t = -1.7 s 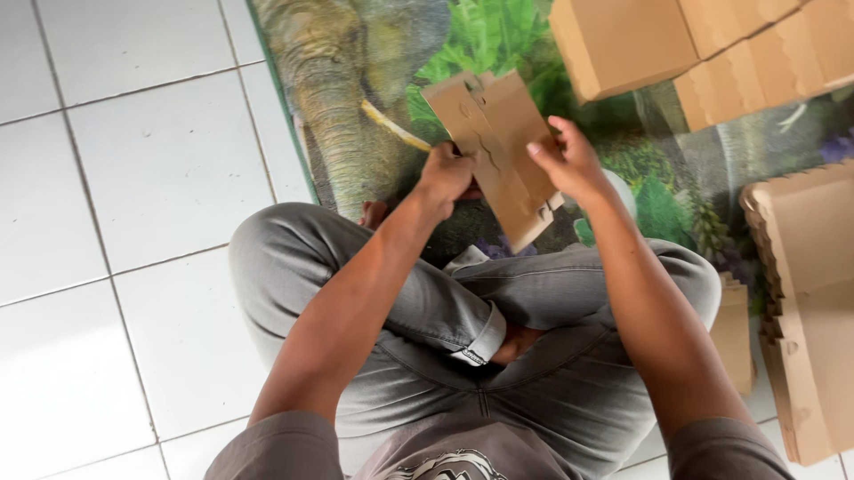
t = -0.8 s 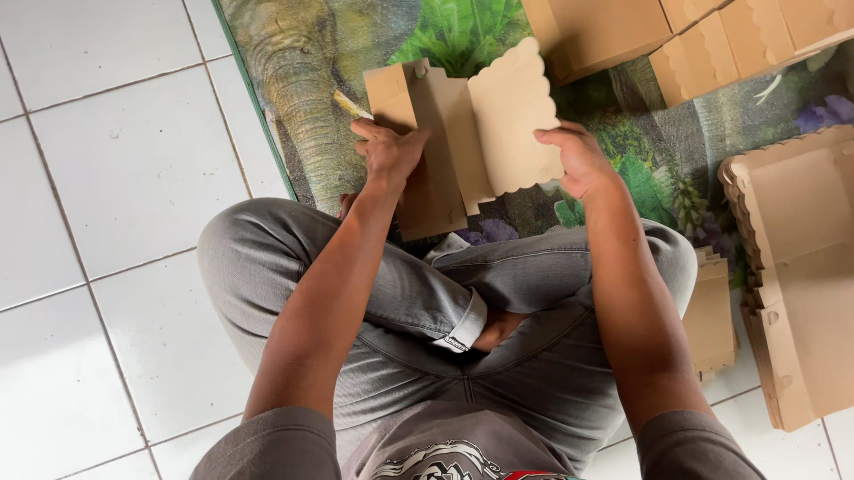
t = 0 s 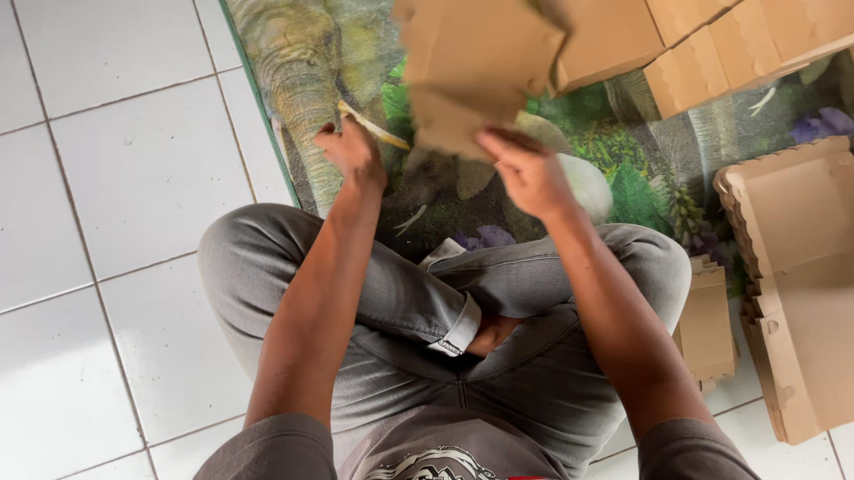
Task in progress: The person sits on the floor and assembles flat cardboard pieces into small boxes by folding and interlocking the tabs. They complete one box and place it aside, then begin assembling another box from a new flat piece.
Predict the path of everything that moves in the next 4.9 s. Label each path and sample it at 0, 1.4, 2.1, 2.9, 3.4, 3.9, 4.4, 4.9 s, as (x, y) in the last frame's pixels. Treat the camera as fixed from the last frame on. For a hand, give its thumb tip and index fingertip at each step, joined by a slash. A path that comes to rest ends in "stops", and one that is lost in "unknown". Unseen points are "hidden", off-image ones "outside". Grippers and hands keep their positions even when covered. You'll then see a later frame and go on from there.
scalloped cardboard box blank: (474, 67) (439, 117) (439, 130) (439, 128) (437, 129) (439, 133) (454, 118) (451, 125)
row of nested cardboard boxes with plain end: (634, 29) (634, 29) outside (626, 53) stops
row of nested scalloped cardboard boxes: (750, 48) (750, 48) (750, 48) (760, 24) (797, 4) (740, 67) stops
left hand: (349, 115)/(334, 127) (426, 216)/(436, 209) (432, 225)/(447, 195) (436, 231)/(442, 192) (432, 234)/(440, 192) (424, 220)/(454, 183) (431, 206)/(437, 200) (405, 182)/(412, 185)
right hand: (495, 155)/(479, 134) (465, 214)/(459, 198) (554, 101)/(549, 61) (602, 110)/(603, 94) (626, 109)/(661, 78) (601, 104)/(612, 102) (474, 224)/(482, 201) (481, 211)/(490, 212)

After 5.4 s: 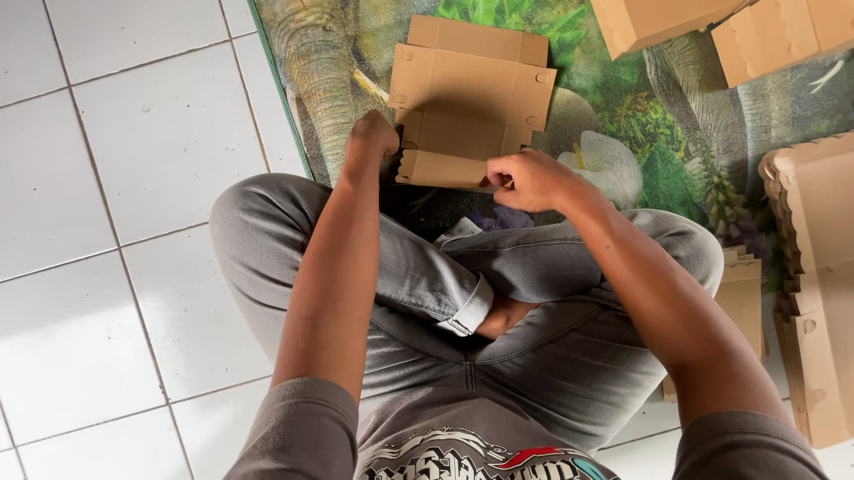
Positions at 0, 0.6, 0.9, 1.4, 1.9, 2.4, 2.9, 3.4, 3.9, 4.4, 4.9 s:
left hand: (384, 151)/(385, 146) (411, 145)/(386, 138) (427, 136)/(387, 122) (425, 132)/(439, 117) (423, 132)/(444, 117) (422, 135)/(441, 114) (428, 140)/(441, 112) (427, 148)/(440, 114) (424, 140)/(443, 114) (426, 137)/(444, 118) (430, 143)/(443, 111)
right hand: (500, 189)/(504, 190) (506, 126)/(533, 91) (506, 143)/(532, 91) (522, 176)/(487, 150) (493, 167)/(467, 158) (442, 164)/(432, 161) (497, 165)/(472, 164) (553, 170)/(515, 168) (524, 167)/(481, 163) (444, 163)/(435, 160) (499, 168)/(474, 162)

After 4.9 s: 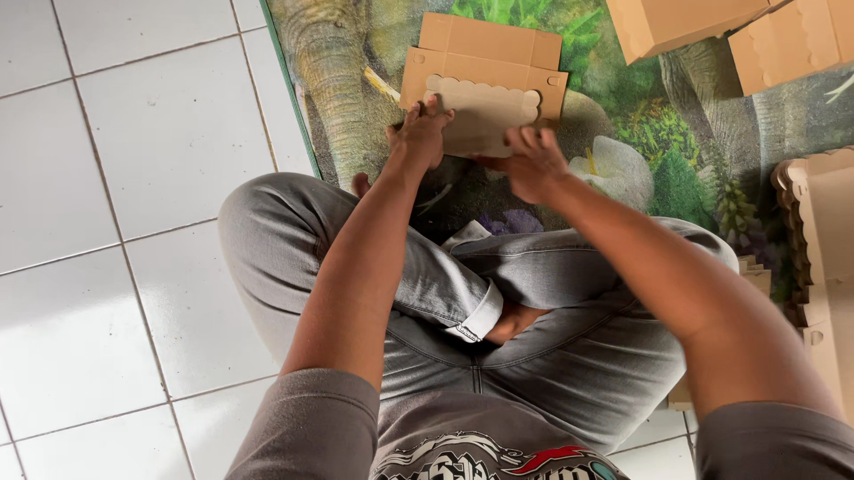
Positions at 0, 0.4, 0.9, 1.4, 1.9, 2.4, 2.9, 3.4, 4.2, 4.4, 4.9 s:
left hand: (439, 143)/(453, 110) (433, 144)/(454, 114) (420, 159)/(454, 113) (427, 153)/(450, 110) (429, 161)/(449, 116) (467, 181)/(482, 144) (475, 186)/(497, 136) (471, 190)/(503, 148) (471, 186)/(499, 151) stops
right hand: (510, 170)/(485, 164) (568, 172)/(521, 163) (475, 167)/(435, 157) (499, 170)/(466, 151) (551, 187)/(523, 168) (537, 164)/(531, 144) (531, 171)/(519, 144) (526, 179)/(513, 152) (542, 174)/(516, 138) (540, 161)/(516, 125) (530, 144)/(518, 105)

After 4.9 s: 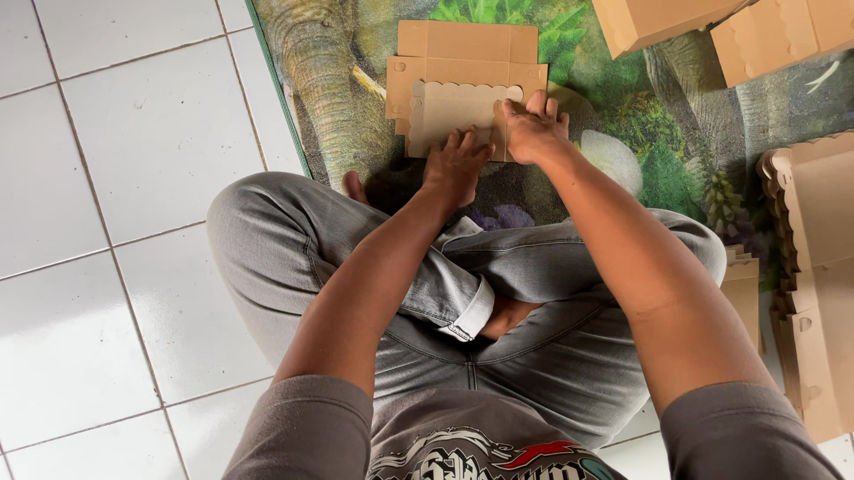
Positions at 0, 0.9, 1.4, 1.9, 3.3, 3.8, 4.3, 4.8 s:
left hand: (468, 188)/(489, 149) (467, 179)/(488, 153) (466, 177)/(487, 151) (467, 185)/(490, 151) (425, 143)/(426, 138) (427, 173)/(429, 165) (428, 176)/(426, 146) (431, 152)/(423, 126)
right hand: (522, 140)/(509, 101) (536, 185)/(501, 157) (542, 185)/(507, 140) (522, 151)/(509, 105) (464, 203)/(446, 167) (452, 204)/(440, 160) (443, 209)/(439, 157) (451, 208)/(441, 162)

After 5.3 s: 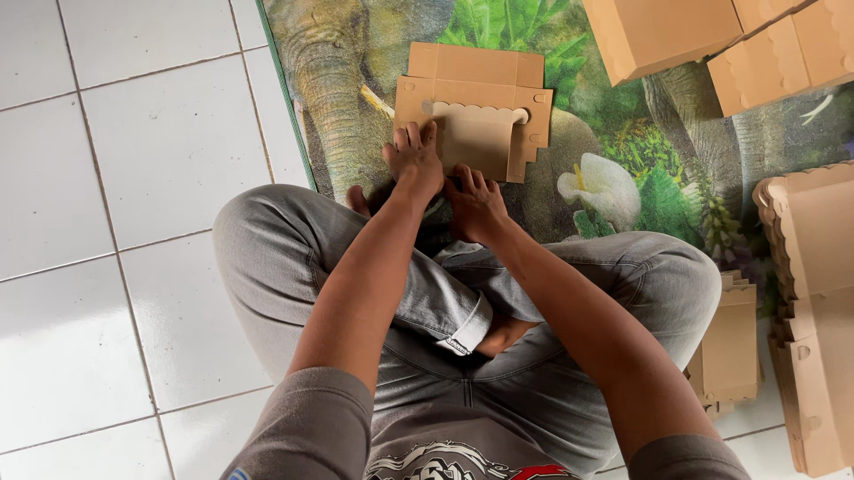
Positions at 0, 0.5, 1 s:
left hand: (421, 173)/(433, 123) (421, 161)/(430, 126) (430, 186)/(429, 169)

